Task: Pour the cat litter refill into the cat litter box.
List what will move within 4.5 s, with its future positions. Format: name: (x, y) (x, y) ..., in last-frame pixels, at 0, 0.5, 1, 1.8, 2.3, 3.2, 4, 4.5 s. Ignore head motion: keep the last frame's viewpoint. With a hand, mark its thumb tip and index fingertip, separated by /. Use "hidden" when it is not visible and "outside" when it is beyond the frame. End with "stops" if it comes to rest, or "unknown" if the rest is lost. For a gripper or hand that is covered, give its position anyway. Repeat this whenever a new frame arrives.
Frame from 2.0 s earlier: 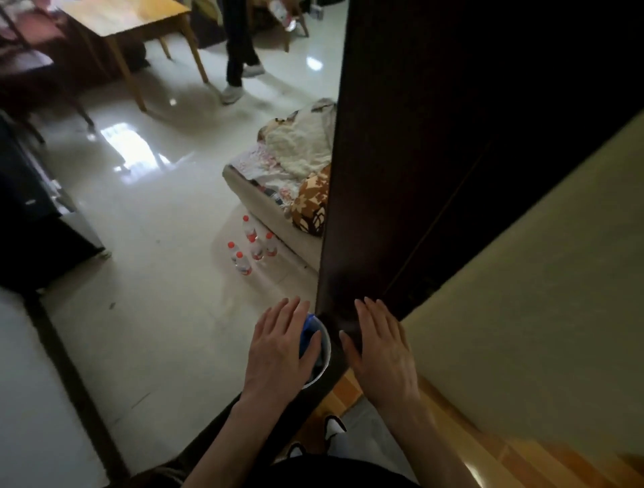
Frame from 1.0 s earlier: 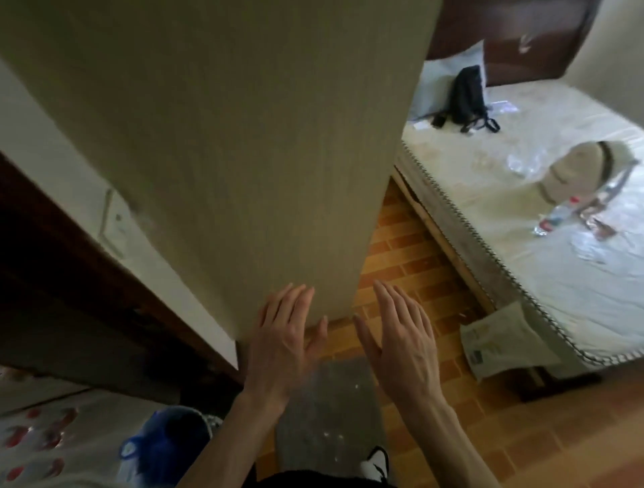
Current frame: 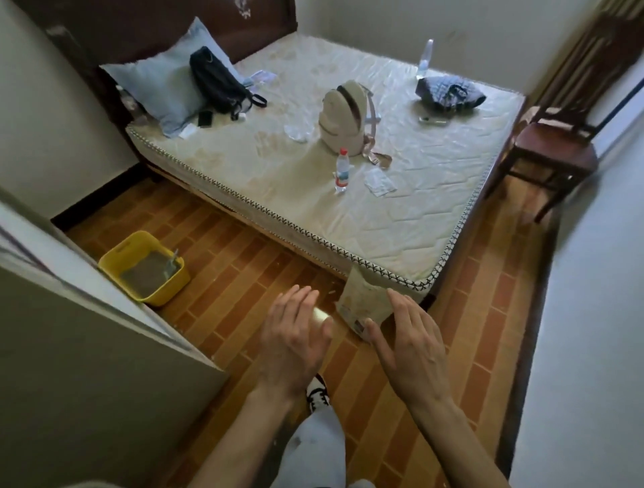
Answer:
cream and yellow cat litter refill bag: (363, 302) (363, 302) (363, 302) (365, 311) (356, 307) (289, 236) (238, 214) (205, 195)
left hand: (328, 318)/(315, 295) (349, 251)/(343, 240) (360, 273)/(356, 265) (360, 286)/(363, 275) (341, 288)/(344, 286) (270, 229)/(269, 235) (222, 203)/(217, 210) (206, 189)/(203, 190)
right hand: (370, 322)/(392, 293) (375, 267)/(391, 253) (370, 279)/(379, 267) (366, 294)/(368, 296) (363, 290)/(360, 290) (291, 206)/(288, 206) (220, 198)/(226, 200) (192, 168)/(199, 169)

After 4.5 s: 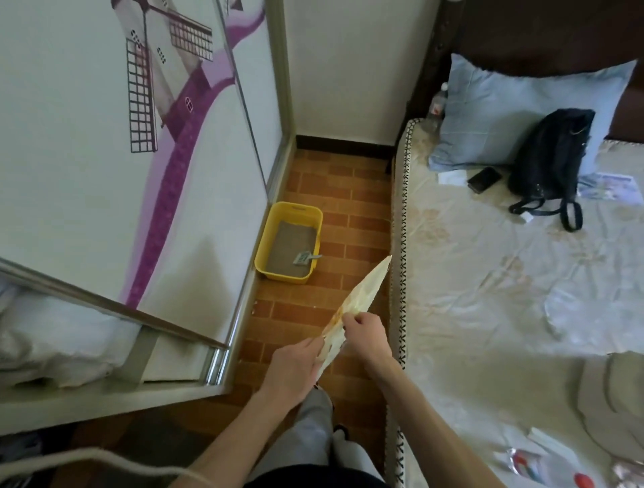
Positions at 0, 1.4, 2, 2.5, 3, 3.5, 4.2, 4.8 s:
cream and yellow cat litter refill bag: (347, 314) (288, 195) (289, 218) (299, 234) (303, 239) (289, 269) (287, 278) (280, 274)
left hand: (326, 359)/(324, 352) (305, 226)/(302, 232) (303, 245)/(294, 253) (312, 288)/(296, 286) (304, 299)/(298, 296) (294, 328)/(282, 329) (274, 323)/(270, 324) (270, 318)/(259, 314)
right hand: (346, 317)/(346, 333) (278, 200)/(299, 214) (289, 222)/(298, 228) (291, 222)/(298, 230) (289, 216)/(307, 223) (288, 229)/(296, 236) (296, 233)/(299, 238) (292, 228)/(295, 232)

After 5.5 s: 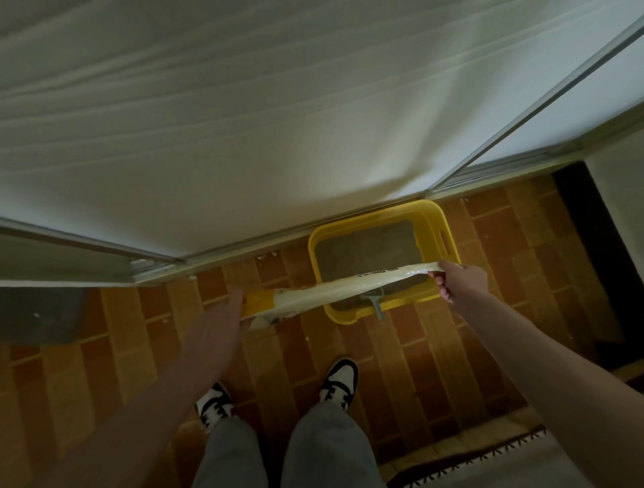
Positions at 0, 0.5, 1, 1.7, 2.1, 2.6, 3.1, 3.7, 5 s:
cream and yellow cat litter refill bag: (337, 291) (342, 279) (342, 281) (368, 270) (378, 267) (371, 253) (365, 251) (379, 254) (375, 252)
left hand: (253, 312)/(245, 303) (268, 301)/(261, 304) (265, 302)/(259, 302) (298, 281)/(294, 278) (308, 274)/(304, 272) (295, 259)/(294, 260) (291, 257)/(290, 259) (312, 250)/(310, 250) (311, 249)/(312, 249)
right hand: (440, 266)/(433, 276) (448, 254)/(444, 263) (445, 256)/(442, 261) (471, 258)/(465, 265) (477, 262)/(478, 268) (467, 242)/(469, 246) (466, 229)/(468, 233) (473, 262)/(473, 270) (467, 255)/(469, 264)

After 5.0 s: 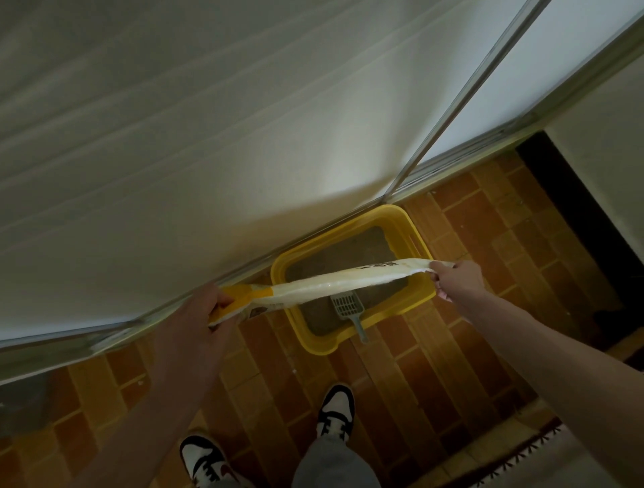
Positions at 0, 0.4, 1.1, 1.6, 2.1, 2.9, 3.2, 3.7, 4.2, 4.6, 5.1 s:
cream and yellow cat litter refill bag: (324, 287) (321, 283) (321, 287) (328, 302) (312, 299) (300, 280) (304, 277) (319, 298) (308, 301) (290, 284) (307, 286)
left hand: (240, 308)/(235, 311) (229, 312)/(224, 315) (231, 326)/(231, 326) (243, 333)/(245, 333) (222, 335)/(223, 335) (212, 319)/(210, 326) (212, 319)/(210, 323) (234, 330)/(232, 336) (217, 335)/(217, 340) (197, 327)/(192, 333) (217, 326)/(213, 329)
right hand: (432, 264)/(436, 272) (424, 253)/(428, 261) (422, 255)/(424, 263) (431, 281)/(434, 289) (417, 274)/(420, 283) (406, 236)/(405, 245) (411, 229)/(409, 239) (429, 255)/(432, 264) (419, 256)/(420, 264) (397, 228)/(397, 238) (413, 237)/(413, 246)

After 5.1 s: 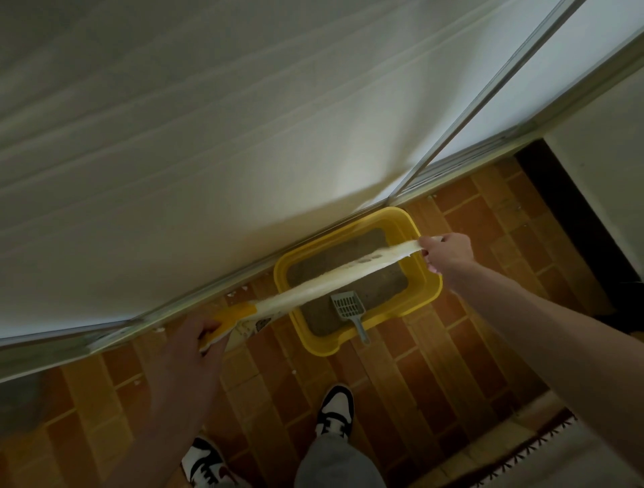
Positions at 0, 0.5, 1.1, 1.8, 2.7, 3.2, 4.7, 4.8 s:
cream and yellow cat litter refill bag: (317, 287) (329, 308) (331, 322) (324, 306) (302, 298) (274, 296) (272, 343) (275, 346)
left hand: (228, 326)/(225, 329) (240, 344)/(241, 349) (243, 357)/(241, 365) (236, 352)/(232, 357) (204, 343)/(200, 349) (173, 344)/(167, 354) (161, 392)/(156, 400) (163, 394)/(161, 400)
right hand: (420, 240)/(420, 249) (434, 278)/(437, 286) (440, 294)/(440, 304) (434, 253)/(434, 262) (407, 246)/(409, 254) (387, 245)/(390, 254) (391, 286)/(391, 294) (390, 293)/(386, 301)

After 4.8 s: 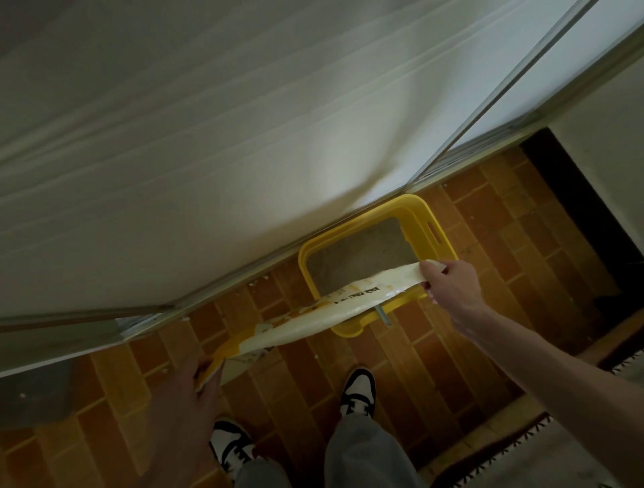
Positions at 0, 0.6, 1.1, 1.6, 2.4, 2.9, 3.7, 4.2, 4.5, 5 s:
cream and yellow cat litter refill bag: (320, 316) (314, 349) (296, 391) outside hidden hidden hidden hidden hidden hidden
left hand: (221, 360)/(219, 366) (230, 407)/(228, 402) (289, 427)/(286, 401) outside unknown
right hand: (423, 265)/(418, 274) (349, 343)/(344, 358) (289, 427)/(280, 454) outside unknown

